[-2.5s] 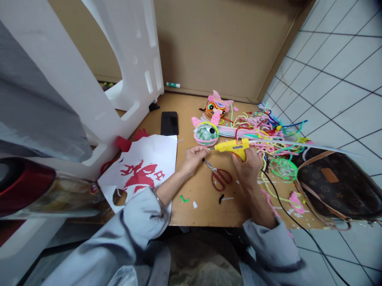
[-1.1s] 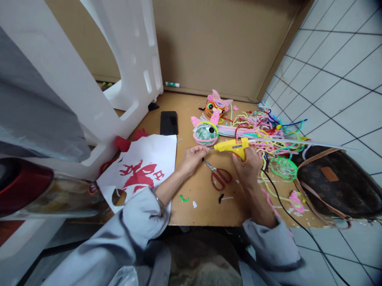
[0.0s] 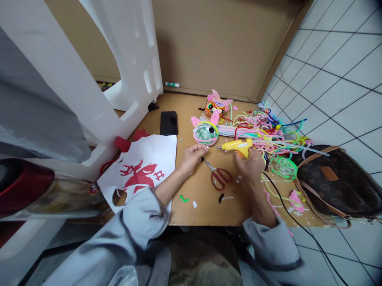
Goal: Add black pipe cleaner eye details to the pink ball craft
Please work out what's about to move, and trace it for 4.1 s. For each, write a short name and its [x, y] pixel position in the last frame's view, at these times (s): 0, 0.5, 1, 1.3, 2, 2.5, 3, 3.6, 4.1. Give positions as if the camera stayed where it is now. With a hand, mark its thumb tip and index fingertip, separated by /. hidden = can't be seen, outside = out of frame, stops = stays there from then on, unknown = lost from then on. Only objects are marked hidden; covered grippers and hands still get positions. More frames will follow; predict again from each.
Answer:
yellow hot glue gun: [240, 146] [237, 155] hidden hidden hidden [245, 167] stops
tiny white paper piece: [207, 148] [210, 149] [211, 150] [212, 153] [218, 146] hidden hidden hidden hidden
left hand: [209, 149]/[206, 151] [212, 150]/[208, 152] [212, 153]/[204, 154] [212, 155]/[203, 156] [211, 151]/[208, 154] [205, 144]/[202, 141] [207, 144]/[206, 148] [209, 146]/[207, 151] [210, 147]/[206, 151]
right hand: [237, 153]/[243, 152] [232, 159]/[244, 161] [218, 153]/[216, 156] [216, 155]/[214, 156] [219, 147]/[219, 150] [216, 131]/[217, 133] [212, 142]/[210, 145] [212, 149]/[210, 150] [222, 147]/[219, 148]

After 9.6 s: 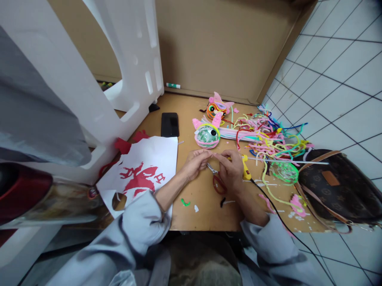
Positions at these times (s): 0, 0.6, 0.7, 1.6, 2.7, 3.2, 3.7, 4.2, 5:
right hand: [222, 159]/[212, 156] [222, 160]/[212, 158] [221, 160]/[212, 157] [217, 159]/[211, 154] [219, 158]/[211, 155] [218, 158]/[218, 159] [225, 153]/[225, 163] [219, 157]/[216, 158] [221, 155]/[220, 158]

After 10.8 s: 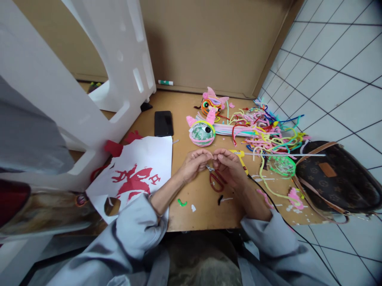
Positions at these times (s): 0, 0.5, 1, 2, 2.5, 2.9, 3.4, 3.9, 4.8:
red-handled scissors: [214, 176] [214, 176] [214, 176] [214, 176] [214, 176] [216, 179] [211, 175] [210, 176] [183, 152]
small white paper scrap: [193, 208] [193, 208] [193, 208] [198, 199] [217, 177] [216, 195] stops
right hand: [218, 157]/[216, 155] [221, 154]/[221, 156] [214, 156]/[216, 156] [197, 200]/[197, 202] [218, 181]/[219, 182] [220, 188]/[215, 186] [217, 180]/[216, 179] [212, 188]/[206, 173] [185, 158]/[188, 151]

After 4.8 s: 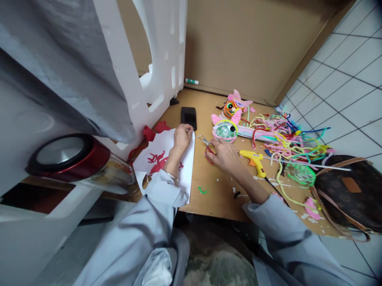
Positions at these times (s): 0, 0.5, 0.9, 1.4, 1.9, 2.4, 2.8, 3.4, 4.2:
red-handled scissors: [209, 146] [199, 138] [197, 137] [197, 136] [197, 137] [208, 156] [212, 163] [218, 163] [218, 163]
white paper corner snippet: hidden hidden hidden hidden hidden [191, 121] [191, 124] [229, 146] [230, 148]
left hand: [190, 132]/[193, 131] [186, 132]/[192, 126] [188, 132]/[194, 130] [189, 130]/[193, 130] [188, 130]/[191, 130] [188, 122]/[190, 121] [189, 125]/[192, 124] [229, 142]/[223, 146] [229, 148]/[231, 147]
right hand: [209, 151]/[211, 146] [200, 143]/[202, 139] [199, 141]/[201, 137] [199, 140]/[200, 137] [197, 139]/[196, 136] [212, 157]/[210, 155] [214, 163]/[211, 164] [230, 147]/[230, 149] [235, 149]/[233, 144]

